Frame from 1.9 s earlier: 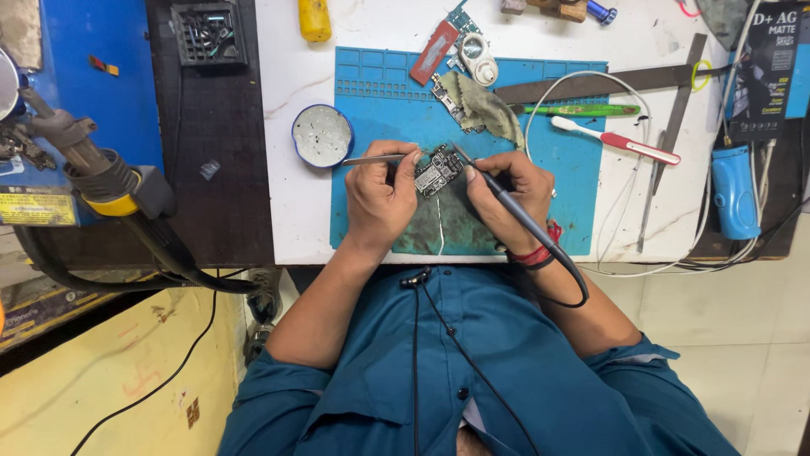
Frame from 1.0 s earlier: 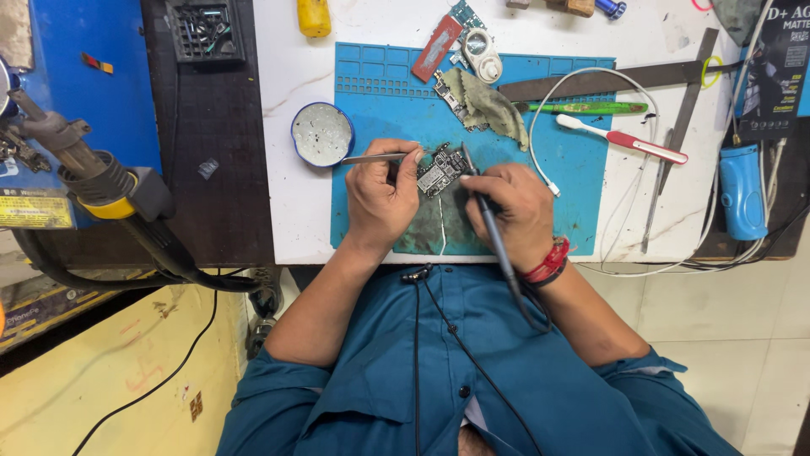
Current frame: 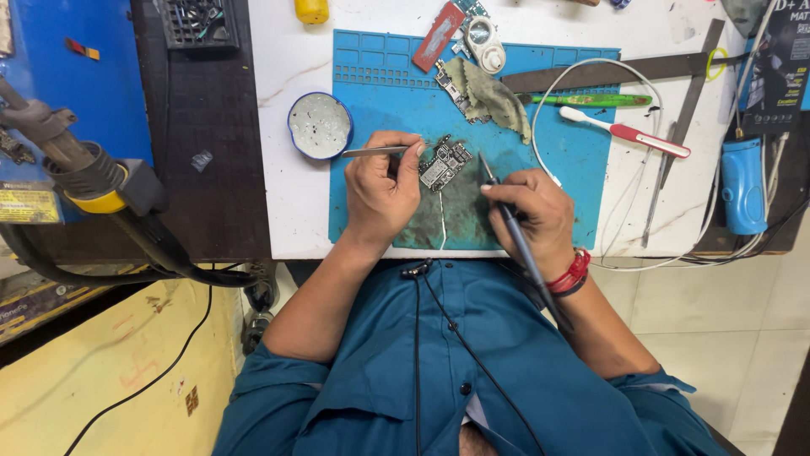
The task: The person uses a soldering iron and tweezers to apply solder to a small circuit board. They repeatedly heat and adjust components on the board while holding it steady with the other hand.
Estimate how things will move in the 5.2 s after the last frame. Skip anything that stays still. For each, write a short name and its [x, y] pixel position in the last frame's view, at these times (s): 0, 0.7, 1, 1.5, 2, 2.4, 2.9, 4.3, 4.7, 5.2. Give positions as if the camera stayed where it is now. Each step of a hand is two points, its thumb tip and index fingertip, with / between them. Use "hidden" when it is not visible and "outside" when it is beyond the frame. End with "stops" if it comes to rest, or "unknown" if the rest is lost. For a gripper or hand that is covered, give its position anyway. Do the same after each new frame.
grey soldering iron: [511, 225] [571, 205] [577, 203] [539, 193] [538, 238] [521, 197] [510, 195] [492, 209] [511, 200] [507, 200]
right hand: [495, 206]/[490, 190] [541, 182]/[537, 172] [555, 177]/[540, 171] [514, 157]/[525, 145] [513, 206]/[521, 197] [477, 168]/[488, 163] [473, 168]/[482, 166] [461, 173]/[465, 157] [482, 169]/[490, 158] [472, 175]/[480, 171]

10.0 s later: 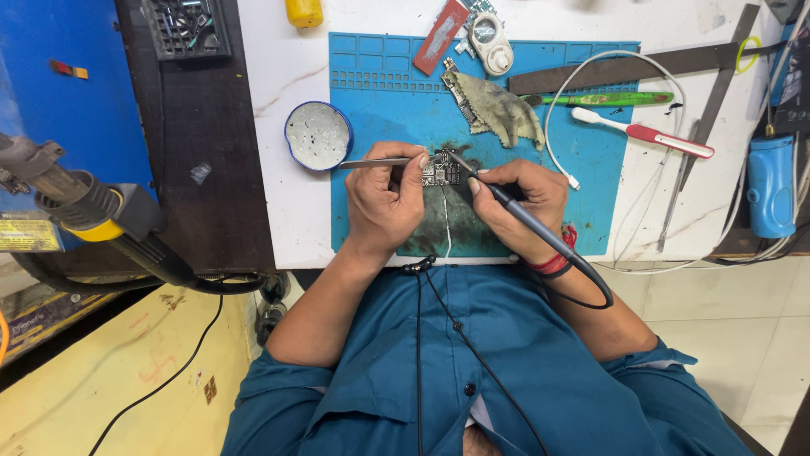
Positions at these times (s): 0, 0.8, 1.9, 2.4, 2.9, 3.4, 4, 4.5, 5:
metal tweezers: [381, 162] [382, 162] [382, 162] [363, 163] [373, 160] [385, 161] stops

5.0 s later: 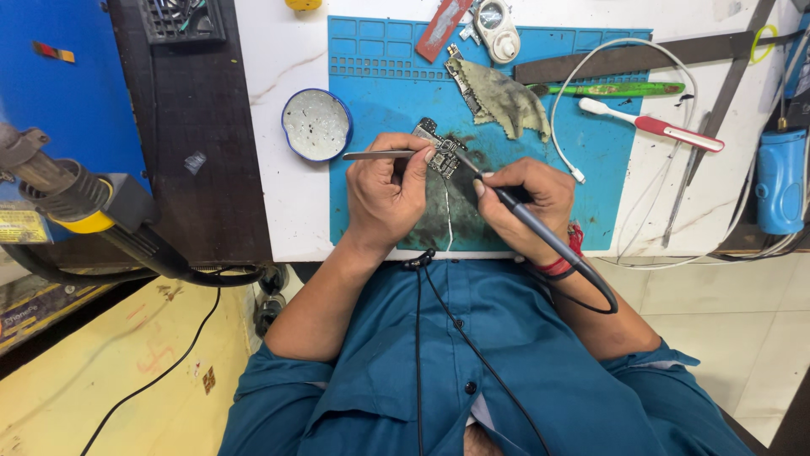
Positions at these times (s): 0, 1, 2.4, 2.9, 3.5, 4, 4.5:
grey soldering iron: [520, 210] [507, 117] [522, 211] stops
right hand: [483, 184]/[492, 180] [465, 85]/[478, 75] [485, 186]/[493, 179] [485, 188]/[494, 181] [486, 187]/[495, 181] [487, 184]/[497, 181] [489, 177]/[500, 178]

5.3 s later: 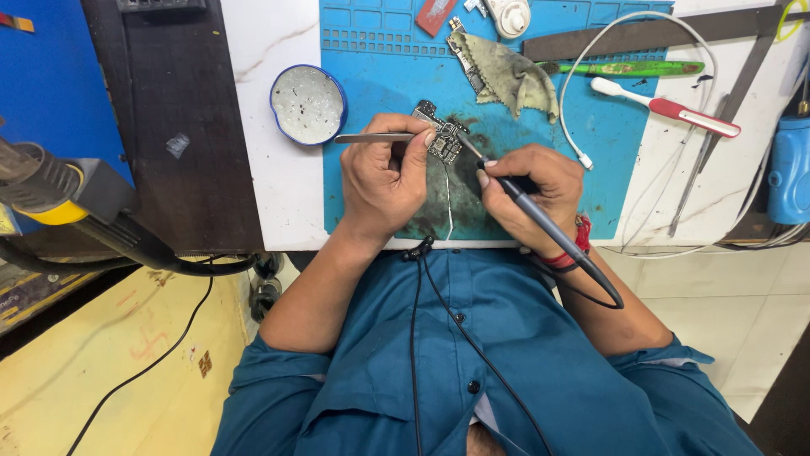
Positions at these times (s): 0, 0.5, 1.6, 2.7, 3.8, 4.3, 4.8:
right hand: [486, 176]/[493, 170] [486, 178]/[493, 171] [488, 170]/[496, 165] [487, 172]/[496, 169] [491, 163]/[501, 161] stops

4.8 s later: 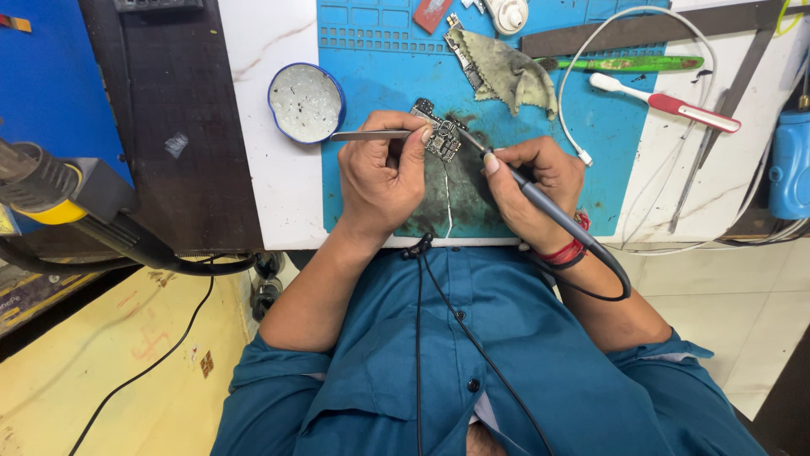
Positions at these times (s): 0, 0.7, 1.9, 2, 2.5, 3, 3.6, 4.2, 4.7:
grey soldering iron: [532, 191] [529, 195] [487, 209] [480, 208] [538, 198] [527, 206] stops
metal tweezers: [380, 134] [377, 134] [358, 123] [361, 113] [364, 144] [382, 148] stops
left hand: [426, 126]/[421, 123] [423, 125]/[418, 123] [402, 129]/[398, 124] [403, 120]/[399, 114] [409, 135]/[416, 120] [423, 140]/[423, 131] stops
right hand: [492, 158]/[502, 161] [489, 163]/[500, 161] [460, 174]/[465, 141] [454, 175]/[468, 141] [491, 167]/[503, 160] [483, 178]/[496, 174] stops

